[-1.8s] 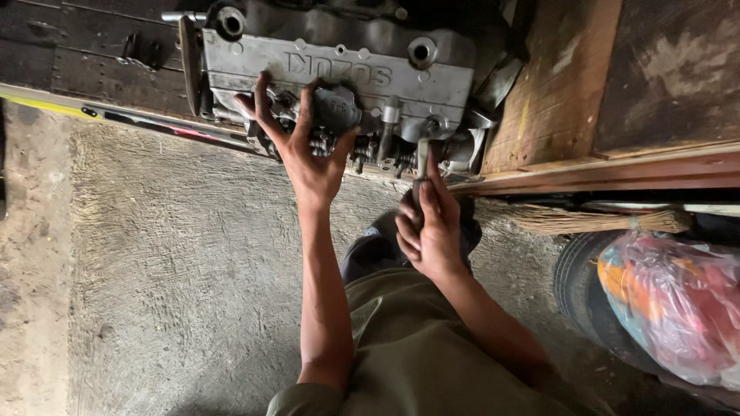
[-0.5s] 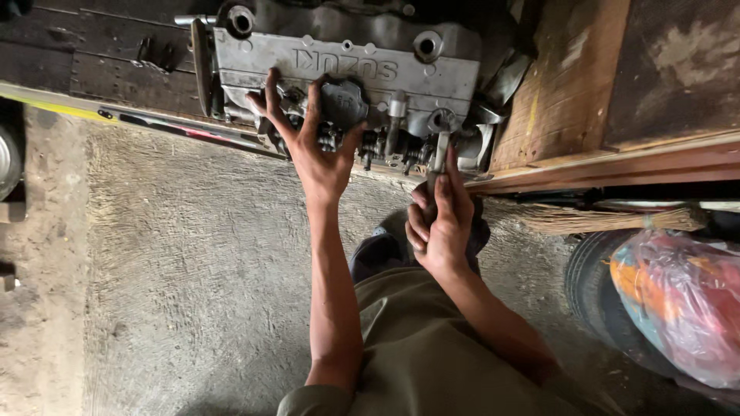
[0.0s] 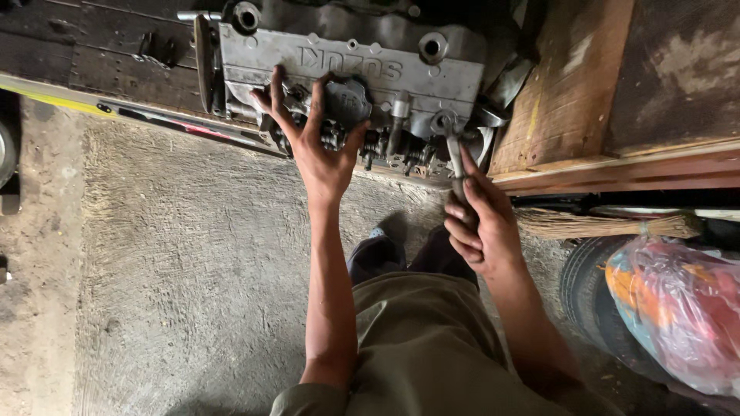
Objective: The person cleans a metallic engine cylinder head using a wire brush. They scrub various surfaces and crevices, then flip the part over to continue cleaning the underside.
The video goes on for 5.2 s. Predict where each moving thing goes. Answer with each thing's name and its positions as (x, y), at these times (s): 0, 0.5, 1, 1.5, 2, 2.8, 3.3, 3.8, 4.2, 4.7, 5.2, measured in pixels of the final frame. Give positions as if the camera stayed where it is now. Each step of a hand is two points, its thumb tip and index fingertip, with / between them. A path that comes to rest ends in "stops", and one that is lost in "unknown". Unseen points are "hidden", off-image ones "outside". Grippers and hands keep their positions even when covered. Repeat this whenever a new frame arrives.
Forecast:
wire brush with white neck and dark handle: (459, 178) (442, 172) (446, 172) (500, 186) (499, 171) (509, 158) (518, 154) stops
left hand: (367, 123)/(319, 79) (365, 123)/(320, 79) (365, 128)/(315, 83) (402, 144)/(341, 129) (397, 142)/(333, 138) (403, 154)/(354, 149) (410, 163)/(410, 150) (406, 176)/(406, 149) (401, 164)/(407, 145) (397, 176)/(385, 162) (362, 201)/(356, 201)
right hand: (471, 183)/(462, 146) (455, 179)/(447, 143) (455, 172)/(438, 137) (504, 197)/(495, 155) (509, 180)/(485, 140) (519, 166)/(495, 128) (526, 165)/(506, 124) stops

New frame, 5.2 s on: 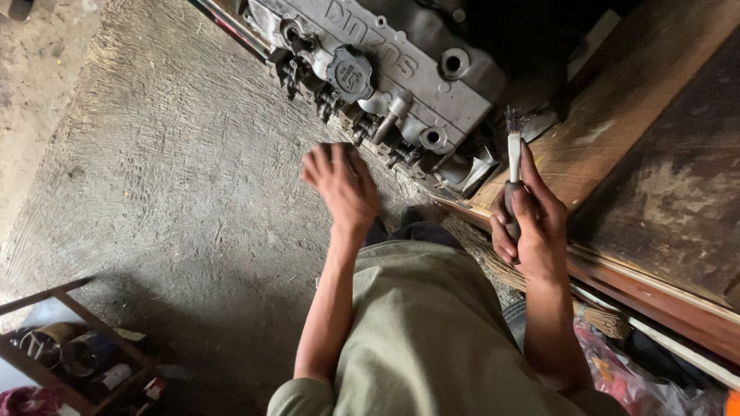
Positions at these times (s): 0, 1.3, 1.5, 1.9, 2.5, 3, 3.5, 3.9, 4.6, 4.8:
wire brush with white neck and dark handle: (515, 178) (497, 191) (477, 196) (433, 198) (411, 208) (407, 205) (402, 199) (399, 202) (411, 207) (394, 199)
left hand: (355, 153)/(350, 150) (410, 114)/(349, 78) (384, 129)/(318, 85) (358, 93)/(347, 41) (375, 127)/(358, 56) (372, 117)/(349, 54) (370, 114)/(349, 52) (368, 114)/(350, 53) (364, 109)/(346, 52) (359, 105)/(344, 50)
right hand: (516, 191)/(523, 142) (498, 202)/(503, 155) (475, 208)/(484, 164) (424, 198)/(441, 163) (402, 206)/(427, 180) (393, 208)/(415, 185) (388, 200)/(412, 177) (384, 210)/(409, 183) (400, 220)/(420, 189) (385, 208)/(389, 182)

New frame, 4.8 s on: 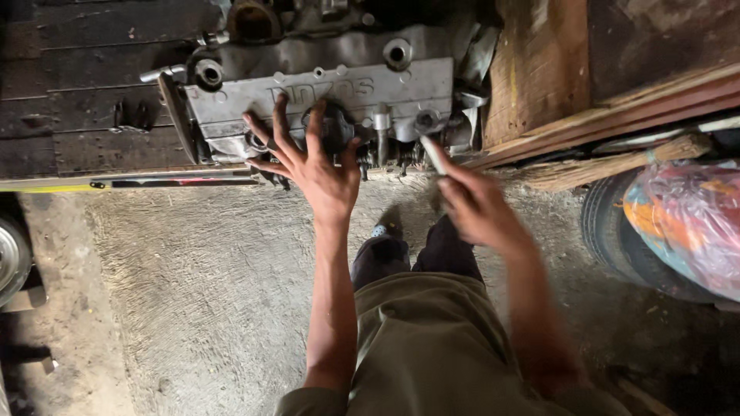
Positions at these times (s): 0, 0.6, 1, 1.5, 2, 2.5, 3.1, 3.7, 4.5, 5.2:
wire brush with white neck and dark handle: (442, 171) (448, 166) (424, 180) (431, 177) (422, 178) (400, 173) (414, 170) (422, 161) (403, 176) (399, 172)
left hand: (357, 132)/(320, 102) (350, 131)/(314, 96) (354, 130)/(309, 99) (325, 137)/(237, 112) (320, 143)/(239, 109) (314, 133)/(247, 133) (316, 130)/(273, 113) (314, 127)/(263, 109) (313, 133)/(258, 117) (313, 133)/(241, 123)
right hand: (442, 183)/(427, 164) (451, 181)/(436, 156) (423, 191)/(408, 155) (434, 192)/(423, 170) (422, 189)/(409, 154) (399, 180)/(392, 153) (413, 177)/(404, 148) (418, 173)/(409, 160) (397, 179)/(389, 147) (388, 175)/(383, 138)

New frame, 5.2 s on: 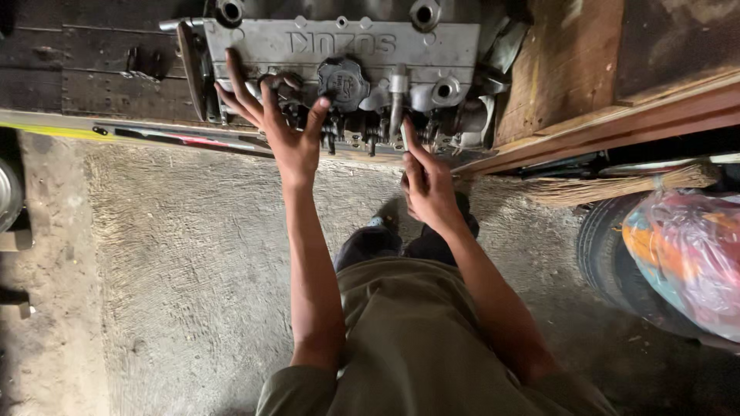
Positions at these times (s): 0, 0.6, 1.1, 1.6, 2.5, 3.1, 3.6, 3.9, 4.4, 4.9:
wire brush with white neck and dark handle: (412, 155) (408, 156) (418, 155) (417, 158) (420, 150) (416, 146) (431, 152) (414, 151) (409, 195) (450, 159)
silver Suzuki cylinder head cover: (342, 50) (342, 50) (342, 50) (342, 50) (342, 50) (342, 50) (342, 50) (342, 50) (342, 50) (318, 55)
left hand: (332, 107)/(265, 83) (331, 112)/(265, 86) (329, 109)/(269, 83) (333, 108)/(291, 82) (325, 105)/(285, 84) (325, 105)/(287, 84) (327, 109)/(276, 87) (324, 107)/(275, 85) (313, 113)/(259, 89) (271, 88)/(205, 66)
right hand: (400, 156)/(401, 119) (404, 158)/(398, 125) (421, 160)/(411, 129) (416, 163)/(413, 133) (420, 160)/(414, 127) (412, 155)/(403, 130) (424, 159)/(415, 131) (413, 164)/(403, 135) (411, 205)/(402, 176) (428, 167)/(435, 147)

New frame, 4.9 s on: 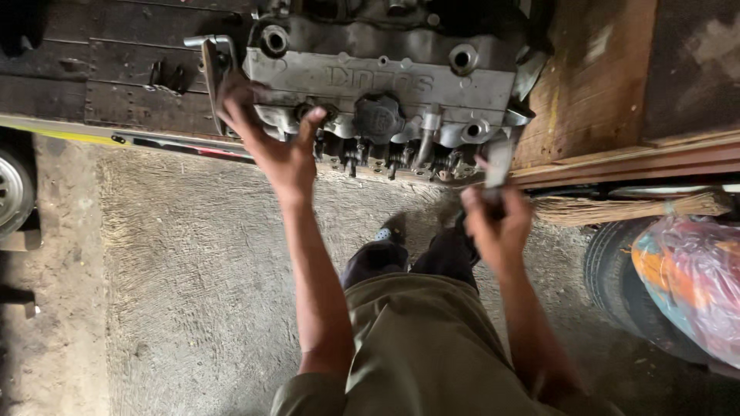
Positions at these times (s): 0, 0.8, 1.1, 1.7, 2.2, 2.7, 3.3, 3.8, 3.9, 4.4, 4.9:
wire brush with white neck and dark handle: (494, 185) (533, 39) outside outside outside outside outside outside (486, 7) (333, 76) (230, 83)
silver Suzuki cylinder head cover: (379, 84) (381, 68) (386, 39) (392, 34) (395, 35) (386, 29) (431, 52) (368, 88) (347, 105) (208, 168) (124, 170)
left hand: (320, 111)/(255, 87) (314, 127)/(252, 114) (336, 134)/(304, 129) (355, 131)/(307, 125) (319, 118)/(288, 115) (288, 124)/(280, 112) (296, 127)/(267, 119) (228, 201)/(236, 165) (216, 218)/(223, 181) (133, 293)/(131, 265) (63, 296)/(82, 282)
right hand: (470, 192)/(477, 171) (487, 58)/(523, 20) outside outside outside outside (521, 38)/outside (475, 54)/(494, 7) (448, 65)/(464, 13) (311, 99)/(311, 50) (211, 87)/(216, 72)

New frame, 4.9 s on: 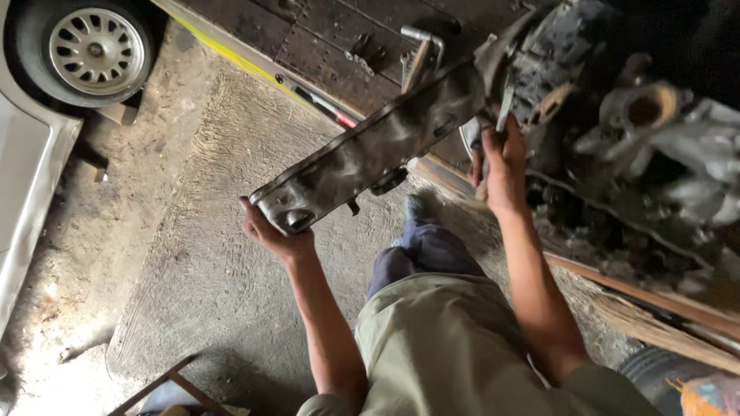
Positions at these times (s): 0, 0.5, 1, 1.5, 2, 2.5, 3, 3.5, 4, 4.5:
wire brush with white neck and dark handle: (499, 132) (505, 140) (616, 199) outside outside outside outside outside outside outside
silver Suzuki cylinder head cover: (370, 153) (368, 141) (457, 135) (606, 206) (651, 203) (639, 194) (639, 199) (638, 200) (628, 196) (647, 177)
left hand: (248, 212)/(263, 207) (228, 151)/(249, 134) (290, 75)/(315, 56) (440, 101)/(443, 105) (463, 119)/(494, 91) (514, 129)/(515, 109) (512, 135)/(513, 104) (509, 136)/(514, 109) (509, 129)/(515, 102) (531, 101)/(537, 64)
right hand: (488, 130)/(487, 112) (473, 144)/(506, 104) (572, 187)/(597, 175) (739, 308)/outside outside outside outside outside outside outside

